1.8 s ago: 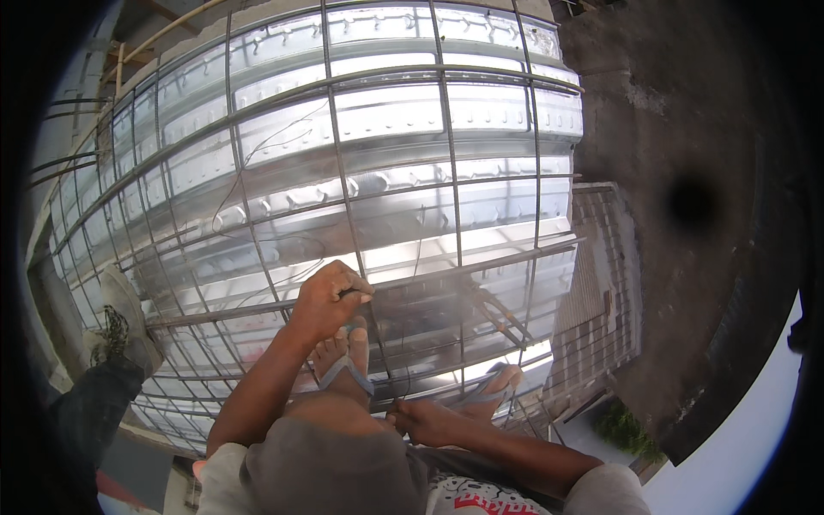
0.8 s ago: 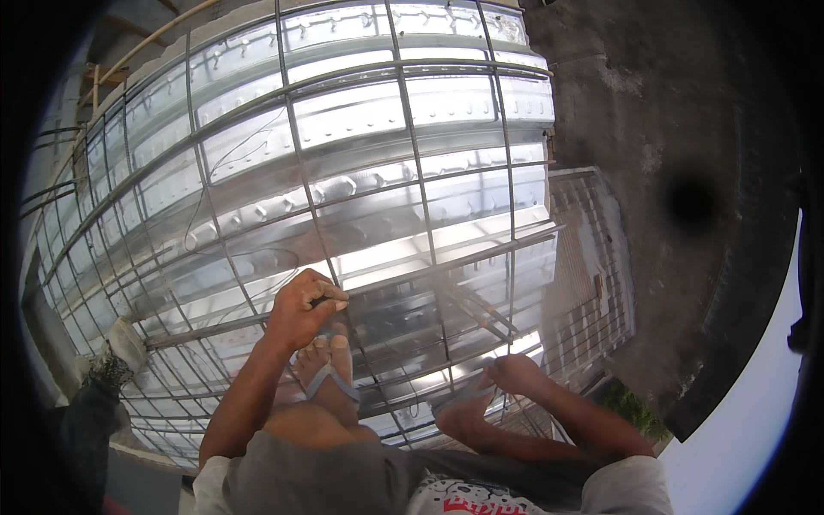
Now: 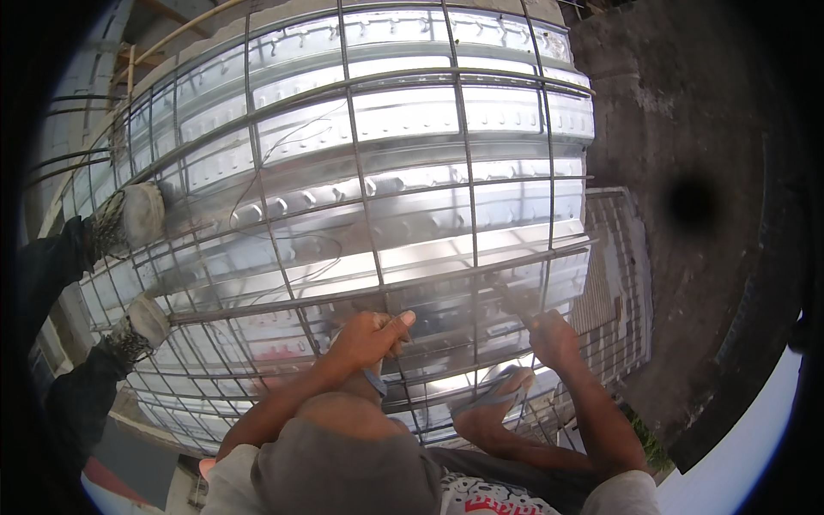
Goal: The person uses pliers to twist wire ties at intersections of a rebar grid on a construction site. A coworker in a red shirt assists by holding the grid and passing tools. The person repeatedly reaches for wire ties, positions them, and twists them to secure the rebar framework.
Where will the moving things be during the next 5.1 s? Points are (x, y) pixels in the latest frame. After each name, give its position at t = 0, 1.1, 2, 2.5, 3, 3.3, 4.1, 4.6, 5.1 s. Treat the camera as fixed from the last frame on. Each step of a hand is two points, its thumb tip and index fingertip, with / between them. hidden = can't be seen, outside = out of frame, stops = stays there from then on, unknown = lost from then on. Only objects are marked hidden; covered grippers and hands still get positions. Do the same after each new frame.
metal pliers with orange marks: (520, 306) (426, 322) (427, 350) (431, 349) (433, 349) (449, 354) (459, 354) (443, 359) (456, 352)
left hand: (408, 317)/(402, 332) (413, 324)/(418, 333) (420, 316)/(447, 331) (424, 306)/(441, 334) (426, 363)/(437, 329) (450, 352)/(459, 343) (437, 361)/(439, 354) (438, 367)/(455, 349) (445, 354)/(450, 342)
right hand: (533, 332)/(535, 323) (483, 342)/(450, 303) (437, 368)/(425, 392) (451, 399)/(467, 360) (453, 385)/(441, 399) (486, 381)/(473, 388) (489, 395)/(518, 347) (442, 390)/(451, 403) (467, 380)/(486, 357)

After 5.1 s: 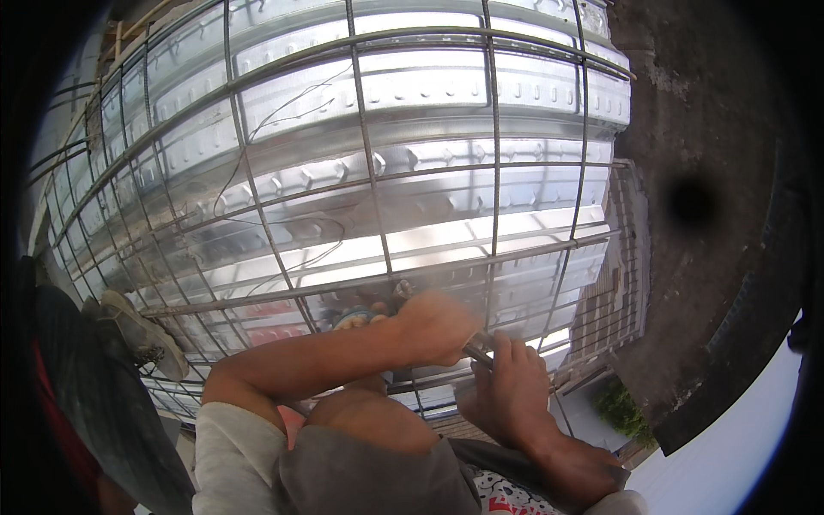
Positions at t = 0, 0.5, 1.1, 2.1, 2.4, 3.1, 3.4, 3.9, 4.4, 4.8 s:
metal pliers with orange marks: (469, 348) (472, 345) (458, 344) (453, 348) (456, 346) (479, 332) (459, 356) (558, 286) (553, 298) (553, 298)
thin tie wire: hidden hidden hidden hidden hidden hidden hidden (445, 345) (473, 349) (468, 230)
left hand: (455, 342)/(460, 330) (453, 340)/(452, 331) (440, 341)/(441, 332) (432, 345)/(435, 335) (440, 343)/(449, 323) (471, 346)/(473, 319) (479, 333)/(471, 341) (440, 359)/(446, 358) (464, 362)/(467, 360) (476, 241)/(468, 233)
right hand: (477, 372)/(497, 349) (472, 356)/(486, 354) (475, 370)/(483, 352) (448, 383)/(468, 371) (451, 368)/(462, 375) (477, 346)/(481, 314) (487, 353)/(487, 320) (538, 332)/(546, 312) (477, 377)/(477, 349) (523, 333)/(518, 321)

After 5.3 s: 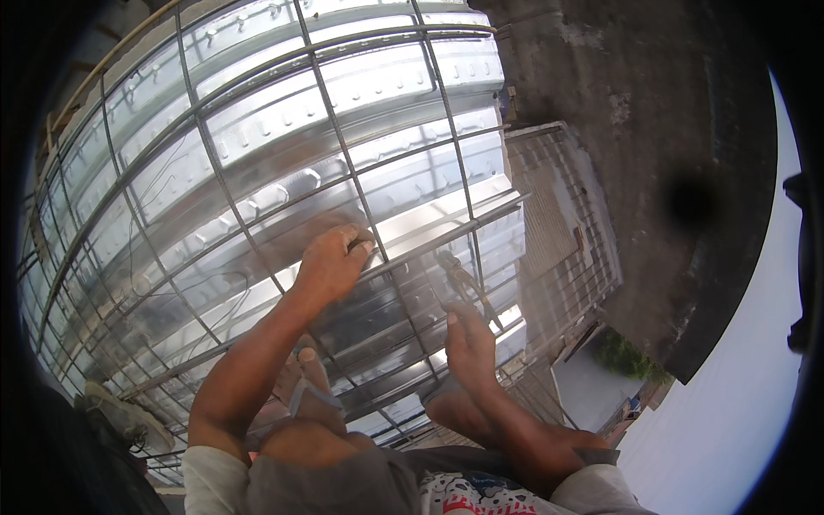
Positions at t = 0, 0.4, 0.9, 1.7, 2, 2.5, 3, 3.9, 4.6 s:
thin tie wire: (358, 242) (363, 245) (367, 261) (381, 285) (383, 274) (412, 252) (396, 292) (390, 285) (380, 281)
left hand: (367, 245)/(364, 239) (376, 251)/(373, 243) (373, 265)/(366, 260) (379, 284)/(384, 276) (383, 283)/(386, 275) (399, 271)/(392, 267) (390, 279)/(386, 274) (381, 274)/(393, 291) (378, 273)/(380, 299)
right hand: (451, 317)/(445, 309) (421, 301)/(413, 291) (422, 285)/(415, 283) (390, 311)/(389, 306) (401, 291)/(401, 293) (419, 249)/(427, 251) (402, 323)/(397, 330) (450, 329)/(459, 317) (408, 424)/(403, 418)

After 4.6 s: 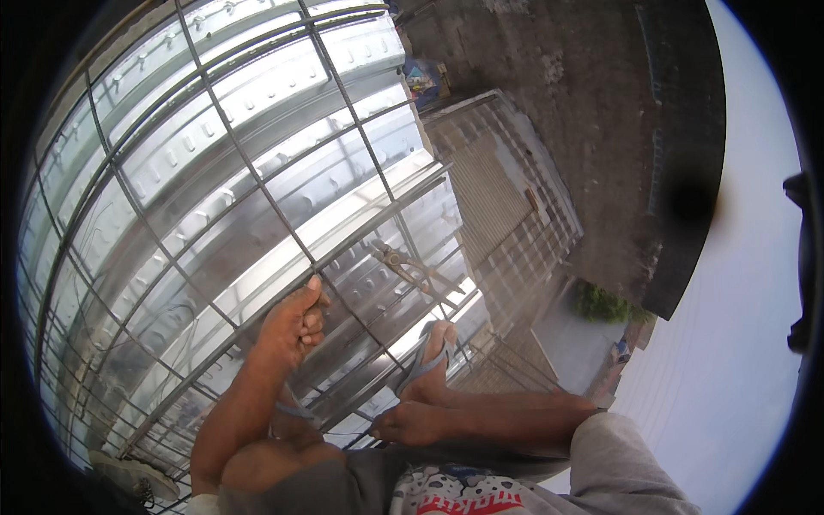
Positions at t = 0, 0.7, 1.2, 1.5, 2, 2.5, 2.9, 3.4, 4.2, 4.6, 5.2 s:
metal pliers with orange marks: (411, 269) (398, 287) (369, 317) (370, 330) (381, 330) (414, 320) (427, 290) (425, 264) (435, 291) (408, 331) (433, 310)
left hand: (311, 277)/(321, 302) (316, 295)/(330, 311) (320, 295)/(335, 313) (325, 301)/(344, 304) (363, 321)/(367, 283) (404, 309)/(404, 305) (408, 288)/(410, 281) (413, 279)/(409, 256) (417, 296)/(417, 286) (407, 322)/(418, 311) (413, 319)/(403, 307)
right hand: (382, 421)/(377, 415) (415, 334)/(414, 314) (387, 353)/(379, 303) (374, 338)/(376, 356) (395, 332)/(391, 352) (439, 342)/(451, 316) (471, 320)/(484, 289) (460, 272)/(489, 265) (469, 306)/(477, 287) (412, 358)/(427, 368) (441, 332)/(457, 317)

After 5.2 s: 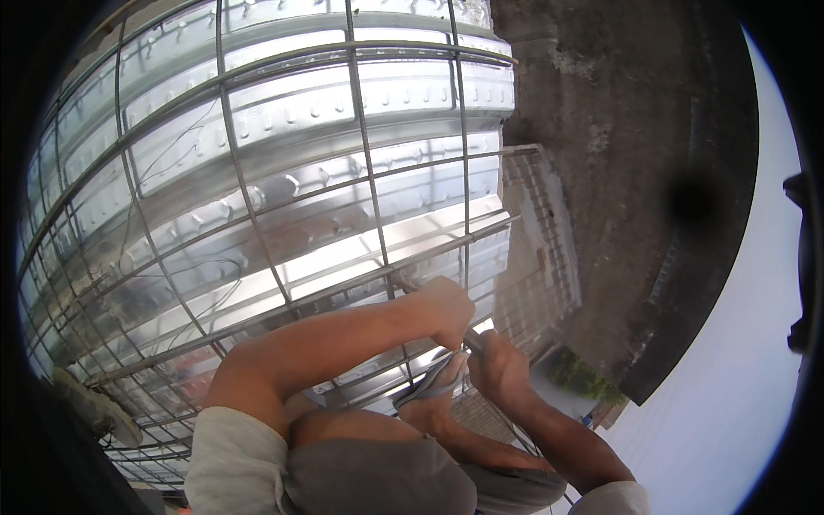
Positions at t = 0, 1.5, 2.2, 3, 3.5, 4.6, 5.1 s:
metal pliers with orange marks: (469, 336) (456, 340) (456, 340) (450, 343) (463, 336) (451, 332) (456, 338)
left hand: (448, 340)/(440, 327) (437, 335)/(441, 325) (449, 327)/(453, 319) (444, 329)/(449, 320) (439, 331)/(435, 325) (433, 323)/(446, 309) (430, 334)/(429, 325)
right hand: (467, 358)/(483, 348) (450, 366)/(465, 358) (448, 363)/(464, 371) (444, 368)/(459, 375) (463, 347)/(478, 345) (446, 346)/(463, 350) (449, 355)/(464, 341)

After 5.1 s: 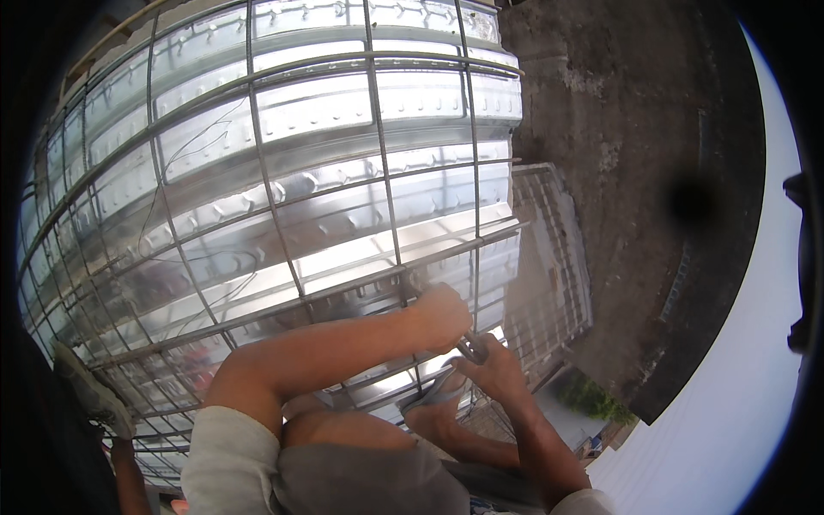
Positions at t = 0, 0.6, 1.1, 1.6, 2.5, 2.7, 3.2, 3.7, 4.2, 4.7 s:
metal pliers with orange marks: (466, 342) (449, 343) (449, 345) (460, 344) (438, 340) (429, 326) (431, 321) (427, 321) (422, 326) (460, 320)
left hand: (440, 337)/(439, 329) (439, 333)/(445, 323) (440, 336)/(454, 318) (437, 339)/(434, 332) (437, 330)/(446, 314) (423, 323)/(402, 316) (413, 306)/(399, 310) (414, 310)/(403, 311) (413, 309)/(397, 316) (416, 315)/(400, 323)
right hand: (458, 359)/(474, 346) (439, 371)/(446, 376) (448, 363)/(444, 379) (450, 352)/(469, 344) (427, 360)/(432, 374) (426, 359)/(427, 352) (435, 356)/(443, 321) (416, 353)/(429, 366) (423, 353)/(416, 365) (459, 339)/(429, 332)

